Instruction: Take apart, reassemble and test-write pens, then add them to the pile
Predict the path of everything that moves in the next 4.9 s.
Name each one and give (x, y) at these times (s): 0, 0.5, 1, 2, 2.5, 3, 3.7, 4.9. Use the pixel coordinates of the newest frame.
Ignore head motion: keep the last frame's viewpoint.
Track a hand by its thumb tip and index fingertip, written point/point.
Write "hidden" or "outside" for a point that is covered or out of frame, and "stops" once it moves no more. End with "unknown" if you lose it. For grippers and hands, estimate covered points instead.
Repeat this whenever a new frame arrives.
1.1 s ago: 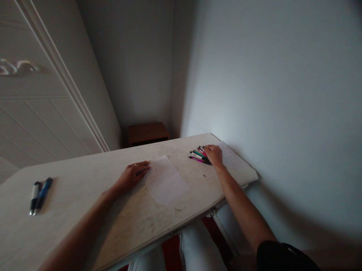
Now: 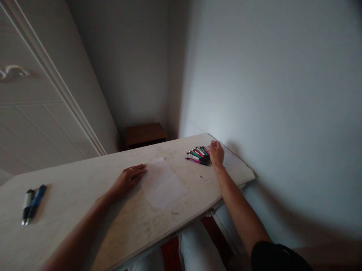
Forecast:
left hand: (143, 175)/(147, 171) (144, 175)/(147, 171) (144, 175)/(148, 171) (138, 171)/(140, 169) (135, 173)/(138, 170) (134, 174)/(137, 171) (132, 174)/(135, 172) (21, 227)/(24, 225)
right hand: (214, 141)/(210, 143) (214, 141)/(212, 142) (217, 141)/(215, 141) (205, 150)/(204, 147) (217, 151)/(218, 147) (211, 161)/(211, 154) (215, 163)/(215, 155) (205, 167)/(202, 166)

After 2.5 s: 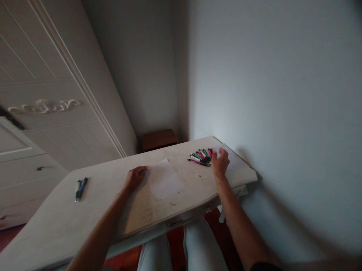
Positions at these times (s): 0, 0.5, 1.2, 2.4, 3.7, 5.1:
blue pen (barrel): (83, 187) (83, 187) (83, 187) (84, 190) (89, 194) (141, 166)
left hand: (145, 171)/(148, 169) (144, 172)/(147, 170) (143, 172)/(145, 170) (76, 203)/(77, 203) (77, 214)/(80, 210) (136, 185)/(137, 179)
right hand: (216, 153)/(218, 149) (209, 162)/(210, 155) (214, 163)/(215, 156) (205, 168)/(204, 167) (206, 170)/(206, 171) (207, 176)/(203, 174)

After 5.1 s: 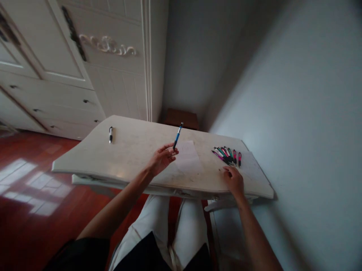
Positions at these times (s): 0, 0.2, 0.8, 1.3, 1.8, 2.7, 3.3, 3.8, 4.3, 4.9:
blue pen (barrel): (178, 136) (184, 136) (175, 138) (177, 139) (184, 138) (183, 138) stops
left hand: (173, 151)/(173, 146) (188, 150)/(188, 142) (184, 143)/(184, 140) (187, 145)/(186, 143) (182, 136)/(181, 139) (182, 136)/(179, 142) (183, 138)/(183, 139) (185, 143)/(183, 141) (185, 140)/(183, 144) (180, 135)/(179, 140)
right hand: (226, 172)/(222, 168) (226, 170)/(223, 168) (189, 138)/(188, 146) (190, 140)/(188, 148) (195, 138)/(194, 148) (193, 139)/(190, 146) (196, 137)/(195, 149) (197, 136)/(196, 150) (197, 136)/(196, 148) (191, 140)/(191, 143)

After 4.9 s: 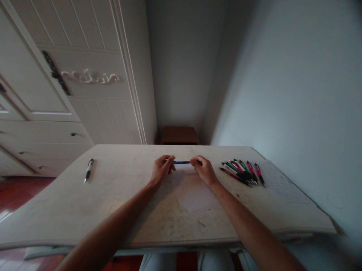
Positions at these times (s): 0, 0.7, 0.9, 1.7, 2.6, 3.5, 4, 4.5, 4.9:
blue pen (barrel): (181, 163) (179, 158) (177, 159) (177, 158) (175, 158) (179, 159) (172, 157) (172, 161) (169, 163)
left hand: (175, 156)/(175, 162) (175, 155)/(174, 163) (173, 154)/(170, 164) (173, 154)/(170, 155) (169, 151)/(167, 164) (178, 160)/(176, 158) (171, 154)/(169, 159) (173, 157)/(170, 160) (168, 157)/(167, 160)

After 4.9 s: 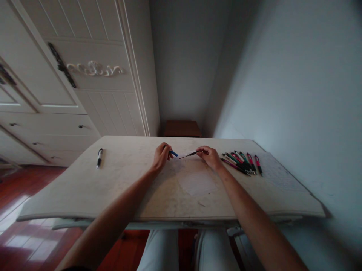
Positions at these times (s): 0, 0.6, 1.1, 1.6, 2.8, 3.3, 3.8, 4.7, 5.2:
blue pen (barrel): (173, 153) hidden hidden hidden (176, 165) stops
black pen grip section: (194, 154) (194, 154) (194, 155) (197, 153) (189, 153) (188, 156) stops
left hand: (171, 147)/(171, 150) (180, 159)/(180, 157) (178, 157)/(179, 159) (173, 157)/(175, 158) (181, 163)/(184, 152) (185, 162)/(185, 156) (184, 157)/(186, 157) (181, 155)/(181, 158) (182, 152)/(180, 161)
right hand: (197, 153)/(196, 152) (197, 153)/(196, 152) (197, 155)/(195, 155) (199, 152)/(198, 152) (194, 152)/(193, 154) (194, 151)/(195, 160) (194, 150)/(196, 161) (192, 153)/(192, 161) (192, 153)/(193, 161)

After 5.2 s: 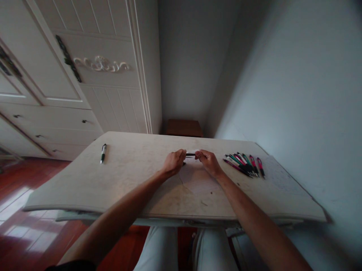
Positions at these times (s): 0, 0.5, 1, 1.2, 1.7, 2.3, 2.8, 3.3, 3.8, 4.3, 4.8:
black pen grip section: (191, 154) (191, 154) (194, 153) (194, 153) (194, 155) (195, 153) (189, 150) (189, 152) (189, 152) (185, 152) (185, 160)
left hand: (186, 151)/(184, 160) (186, 149)/(183, 159) (190, 154)/(189, 159) (189, 157)/(191, 156) (189, 158)/(187, 161) (190, 153)/(188, 159) (186, 152)/(186, 152) (186, 153)/(186, 152) (185, 153)/(186, 153) (181, 152)/(183, 151) (181, 153)/(184, 154)
right hand: (196, 152)/(196, 160) (197, 153)/(197, 160) (200, 148)/(201, 159) (201, 146)/(203, 159) (200, 148)/(203, 160) (200, 147)/(202, 160) (196, 153)/(196, 148) (194, 155)/(195, 152) (195, 153)/(195, 156) (200, 152)/(197, 153) (204, 156)/(196, 155)

